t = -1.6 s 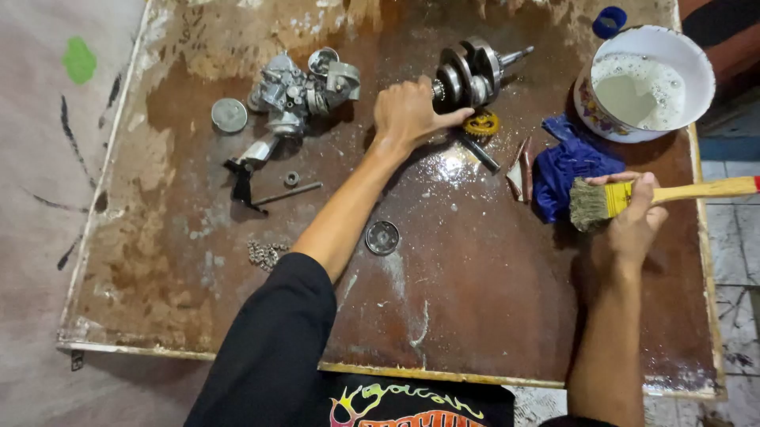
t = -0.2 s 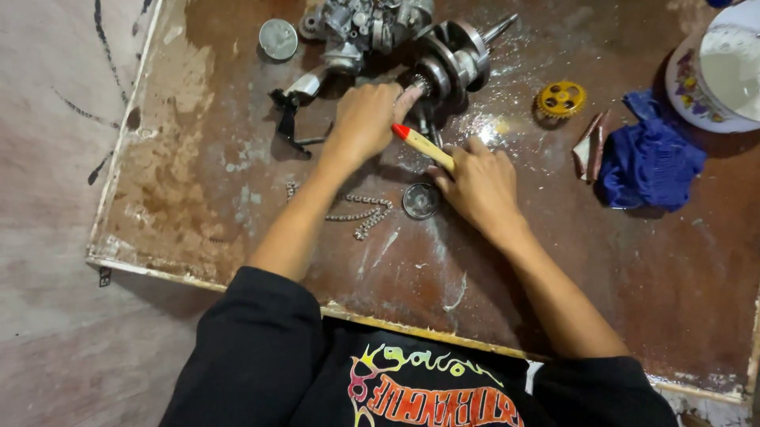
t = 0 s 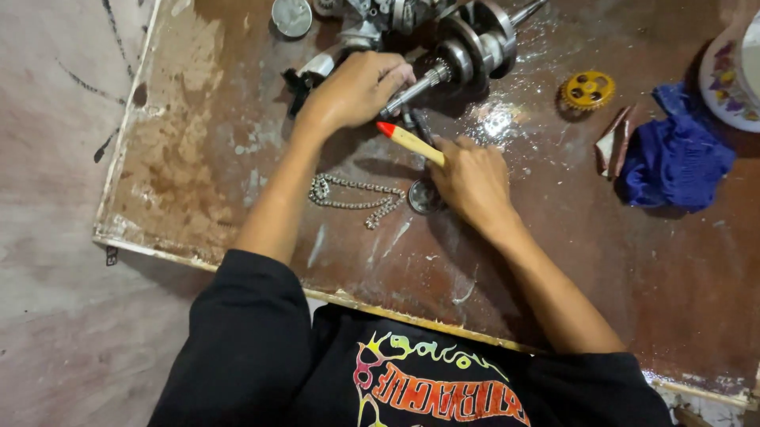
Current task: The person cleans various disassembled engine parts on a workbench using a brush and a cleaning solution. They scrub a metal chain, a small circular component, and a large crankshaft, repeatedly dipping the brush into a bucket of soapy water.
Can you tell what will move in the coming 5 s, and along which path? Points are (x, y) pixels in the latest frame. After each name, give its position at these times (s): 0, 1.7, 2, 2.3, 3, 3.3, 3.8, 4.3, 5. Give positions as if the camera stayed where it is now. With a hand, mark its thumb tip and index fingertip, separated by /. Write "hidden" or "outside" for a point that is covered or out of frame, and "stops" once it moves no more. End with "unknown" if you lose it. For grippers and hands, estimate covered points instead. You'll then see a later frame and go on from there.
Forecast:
yellow paintbrush with red tip: (427, 152) outside outside outside (579, 109) (554, 121) (589, 88) (589, 89) (547, 115)
metal chain: (359, 199) (400, 208) (511, 201) (499, 159) (489, 134) (474, 146) (482, 141) (499, 134) (490, 144)
steel crankshaft: (465, 52) (480, 45) stops
left hand: (409, 77)/(404, 83) (371, 197)/(360, 186) (499, 143)/(493, 156) (495, 148)/(486, 146) (475, 180)/(482, 146) (468, 170)/(473, 155) (471, 168)/(463, 168) (474, 165)/(461, 164) (469, 163)/(460, 158)
right hand: (433, 167)/(439, 145) outside outside unknown

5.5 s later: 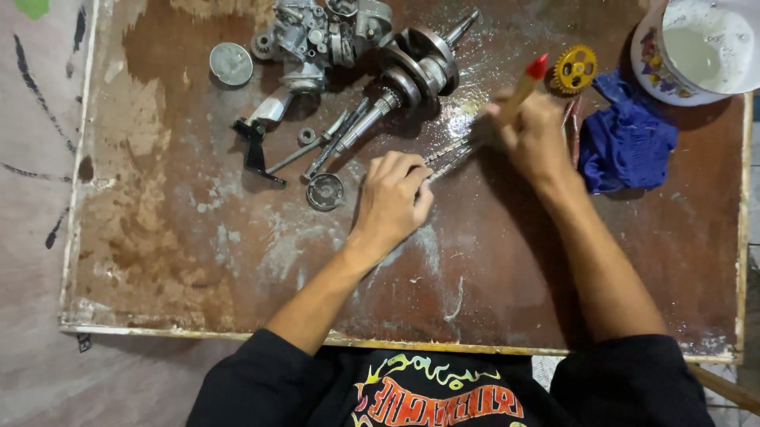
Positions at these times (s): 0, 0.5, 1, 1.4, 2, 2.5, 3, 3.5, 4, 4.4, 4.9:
yellow paintbrush with red tip: (511, 107) (556, 70) (596, 51) (672, 32) (681, 21) (731, 26) (733, 24) (566, 80) (700, 74) stops
metal chain: (442, 160) (453, 147) (460, 134) (487, 122) (494, 129) (494, 129) (488, 113) (497, 95) (420, 81) (481, 119) (502, 125)
left hand: (424, 183)/(427, 170) (437, 188)/(431, 177) (431, 179)/(430, 174) (468, 129)/(468, 138) (484, 149)/(466, 158) (468, 171)/(437, 161) (475, 141)/(448, 135) (484, 49)/(468, 62) (380, 6)/outside (446, 119)/(439, 91) (502, 122)/(497, 96)
right hand: (489, 115)/(485, 120) (527, 70)/(525, 79) (537, 46)/(533, 50) (578, 23)/(563, 29) (566, 27)/(559, 35) (613, 20)/(596, 25) (597, 25)/(589, 25) (504, 103)/(530, 82) (461, 146)/(449, 127) (499, 101)/(485, 97) (488, 115)/(484, 110)

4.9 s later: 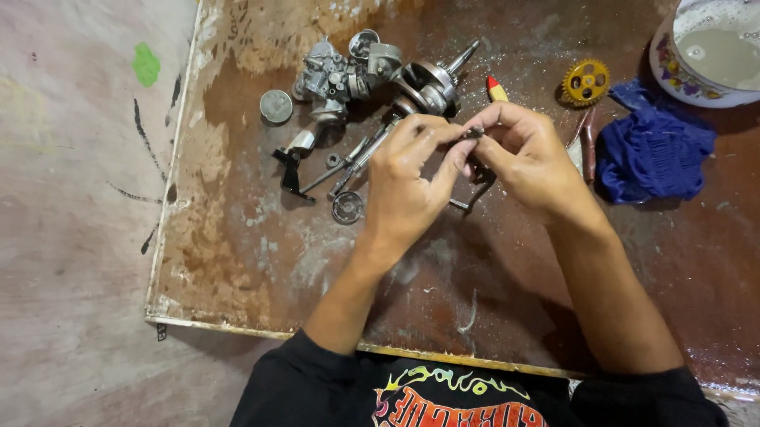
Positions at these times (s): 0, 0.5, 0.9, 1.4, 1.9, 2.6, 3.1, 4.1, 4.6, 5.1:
yellow paintbrush with red tip: (498, 94) (498, 94) (498, 94) (498, 94) (498, 94) (498, 94) (498, 94) (479, 132) (538, 106) (610, 74)
metal chain: (475, 148) (428, 138) (465, 143) (461, 163) (477, 155) (481, 130) (446, 171) (417, 219) (418, 214) (456, 190)
left hand: (466, 145)/(459, 124) (402, 88)/(400, 87) (446, 104)/(430, 95) (454, 108)/(459, 82) (479, 168)/(490, 127) (409, 113)/(393, 139) (387, 193)/(385, 193) (495, 234)/(478, 178) (509, 219)/(491, 160) (432, 210)/(435, 198)
right hand: (468, 141)/(465, 136) (449, 161)/(453, 143) (460, 159)/(481, 141) (460, 177)/(466, 156) (491, 149)/(488, 138) (554, 131)/(555, 126) (514, 135)/(515, 125) (526, 151)/(536, 137) unknown

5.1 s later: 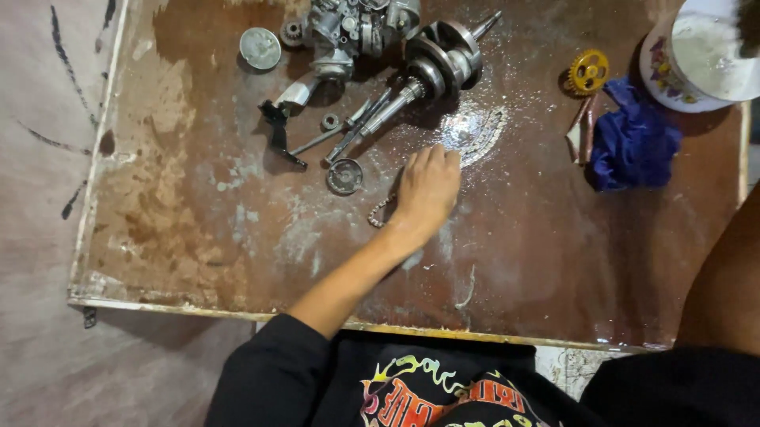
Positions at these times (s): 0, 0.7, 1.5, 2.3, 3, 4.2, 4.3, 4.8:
yellow paintbrush with red tip: (750, 36) (548, 67) (555, 61) (542, 63) (550, 67) (593, 33) stops
left hand: (441, 174)/(444, 161) (460, 165)/(447, 158) (462, 164)/(449, 164) (457, 168)/(448, 162) (455, 168)/(446, 161) (432, 206)/(417, 196) (424, 215)/(409, 203) (408, 217)/(404, 203)
right hand: (714, 58)/(727, 42) (539, 94)/(539, 87) (533, 101)/(538, 85) (522, 110)/(517, 111) (545, 89)/(542, 101) (531, 128)/(514, 101) (527, 132)/(510, 110) (537, 122)/(532, 117)

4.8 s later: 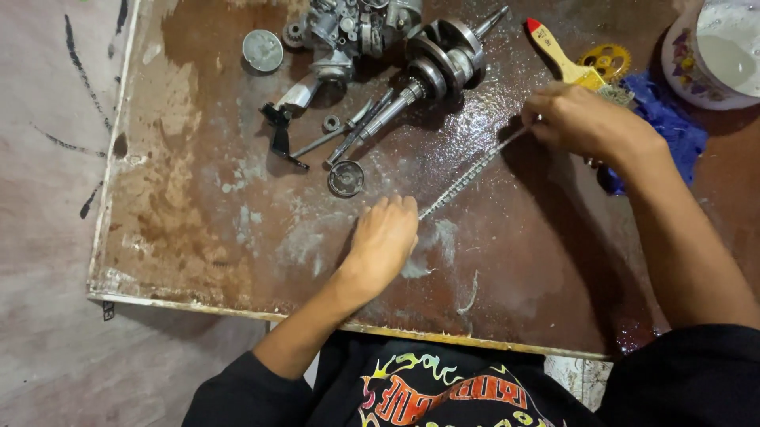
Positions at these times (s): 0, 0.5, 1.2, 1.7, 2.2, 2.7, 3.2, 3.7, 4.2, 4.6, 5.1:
yellow paintbrush with red tip: (575, 72) (575, 72) (596, 46) outside outside outside outside (528, 108) (496, 91) (479, 104) (508, 69)
metal chain: (467, 177) (457, 158) (487, 128) (491, 126) (498, 115) (500, 123) (498, 122) (478, 132) (468, 162) (466, 166) (473, 163)
left hand: (404, 229)/(400, 215) (393, 227)/(401, 213) (449, 209)/(453, 171) (456, 195)/(461, 153) (440, 183)/(465, 144) (419, 186)/(466, 155) (425, 187)/(467, 151) (441, 191)/(462, 159) (439, 191)/(470, 176) (433, 194)/(467, 182) (441, 198)/(467, 185)
right hand: (539, 132)/(534, 126) (537, 91)/(532, 88) (593, 84)/(622, 62) outside outside outside outside (504, 130)/(516, 114) (500, 126)/(512, 115) (488, 146)/(491, 142) (509, 140)/(515, 122)

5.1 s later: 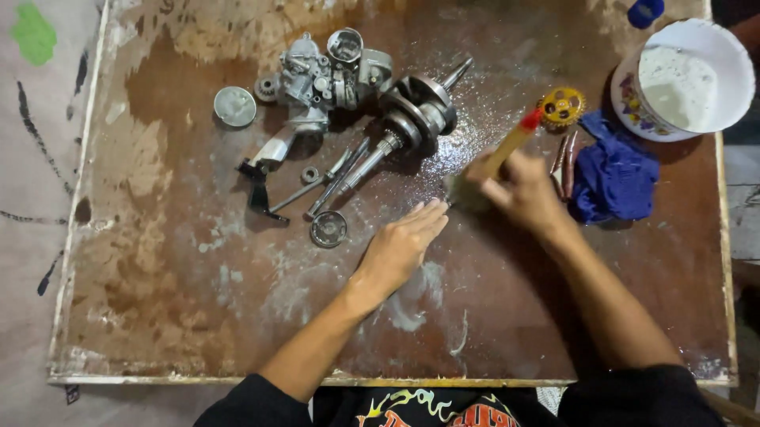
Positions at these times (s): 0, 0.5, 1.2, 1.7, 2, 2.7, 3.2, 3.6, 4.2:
yellow paintbrush with red tip: (496, 159) (520, 135) (570, 103) (559, 95) (483, 171) (558, 94) (550, 106) (489, 154) (523, 131)
metal chain: (449, 198) (457, 194) (453, 194) (457, 183) (428, 217) (456, 186) (455, 185) (424, 222) (434, 212)
left hand: (422, 234)/(446, 219) (431, 241)/(444, 232) (426, 225)/(418, 218) (426, 226)/(415, 222) (426, 228)/(413, 220) (426, 227)/(411, 220) (423, 228)/(406, 224) (406, 244)/(397, 233) (394, 244)/(385, 243)
right hand: (482, 176)/(485, 159) (507, 147)/(503, 137) (541, 105)/(544, 99) (549, 106)/(549, 88) (475, 174)/(476, 162) (540, 112)/(536, 103) (529, 119)/(528, 110) (468, 176)/(464, 164) (495, 143)/(500, 138)

